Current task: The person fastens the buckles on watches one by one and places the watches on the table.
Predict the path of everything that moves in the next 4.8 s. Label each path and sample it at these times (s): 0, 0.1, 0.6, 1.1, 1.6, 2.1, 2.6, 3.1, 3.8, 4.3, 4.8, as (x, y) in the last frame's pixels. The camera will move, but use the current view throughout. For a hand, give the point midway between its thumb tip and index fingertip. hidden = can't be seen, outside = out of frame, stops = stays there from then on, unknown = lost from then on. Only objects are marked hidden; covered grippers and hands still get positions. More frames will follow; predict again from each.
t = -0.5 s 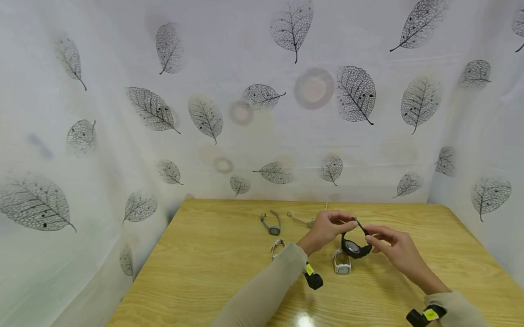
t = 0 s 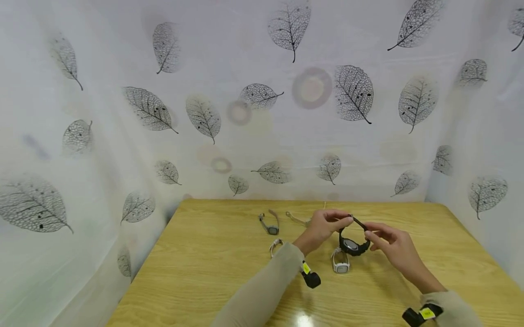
left hand: (353, 219) (352, 220) (353, 223) (351, 221) (351, 222) (351, 226) (351, 225) (353, 229) stops

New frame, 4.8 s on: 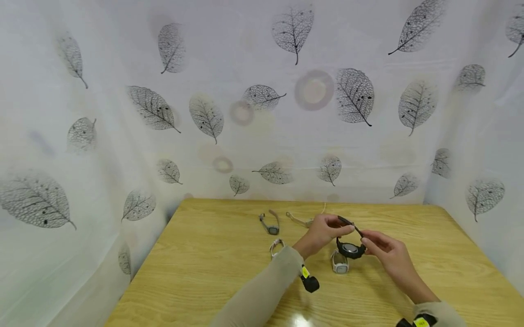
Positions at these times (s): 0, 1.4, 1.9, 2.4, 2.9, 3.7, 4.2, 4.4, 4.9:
left hand: (353, 229) (354, 233) (356, 235) (358, 238) (355, 240) (353, 235) stops
right hand: (362, 236) (360, 236) (360, 238) (364, 226) (344, 220) (348, 220) (354, 219) (355, 220) (363, 216)

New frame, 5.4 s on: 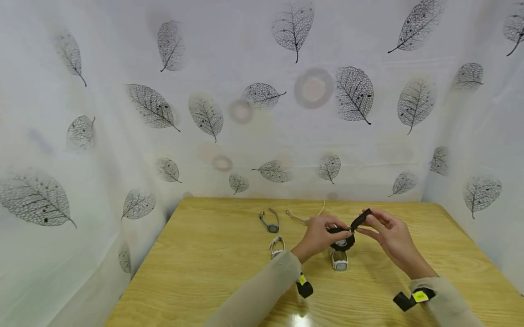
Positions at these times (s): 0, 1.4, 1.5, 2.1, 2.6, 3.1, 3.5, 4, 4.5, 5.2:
left hand: (351, 233) (350, 233) (350, 233) (350, 234) (351, 228) (350, 229) (344, 229) (335, 226) (334, 227) (335, 233)
right hand: (366, 215) (363, 213) (363, 212) (363, 214) (369, 211) (363, 213) (361, 214) (360, 213) (353, 217) (342, 233)

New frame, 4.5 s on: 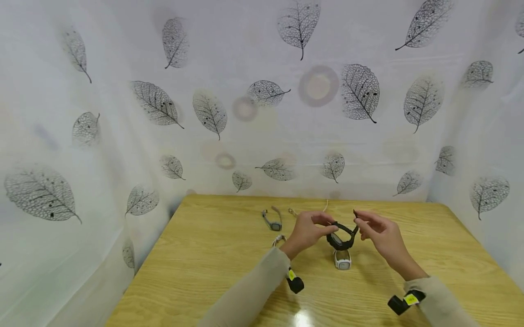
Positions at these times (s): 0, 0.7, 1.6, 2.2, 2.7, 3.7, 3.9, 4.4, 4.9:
large black watch: (340, 240) (342, 245) (342, 243) (343, 240) (346, 242) (346, 235) (344, 232) (348, 227) (351, 222)
left hand: (337, 227) (339, 232) (338, 230) (335, 226) (337, 227) (336, 228) (335, 225) (339, 220) (343, 217)
right hand: (357, 217) (345, 232) (345, 233) (347, 230) (349, 229) (350, 222) (352, 225) (353, 220) (355, 216)

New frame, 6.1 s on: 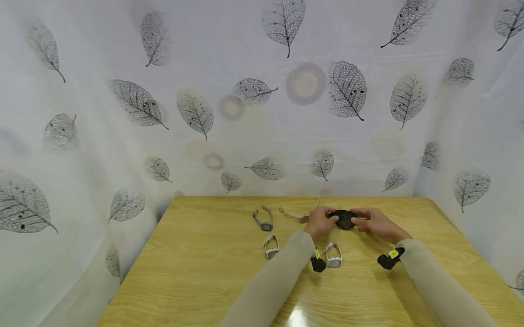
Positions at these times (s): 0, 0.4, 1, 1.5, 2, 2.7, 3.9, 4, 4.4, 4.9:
left hand: (338, 215) (337, 213) (317, 206) (304, 205) (295, 205) (292, 204) (297, 210) stops
right hand: (351, 215) (352, 213) (359, 210) (351, 208) (335, 205) (313, 204) (305, 209) (306, 207) (305, 212) (308, 207)

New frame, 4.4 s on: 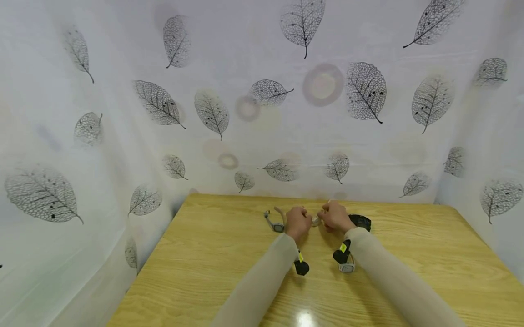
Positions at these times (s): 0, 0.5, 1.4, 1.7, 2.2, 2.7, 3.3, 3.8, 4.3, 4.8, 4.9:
cream strap watch: (315, 222) (317, 221) (317, 214) (318, 216) (319, 220) (319, 225) (316, 230) (318, 232) stops
right hand: (318, 215) (322, 209) (326, 199) (326, 201) (331, 198) (332, 201) (331, 211) (328, 214) (322, 217) (322, 220) (321, 221)

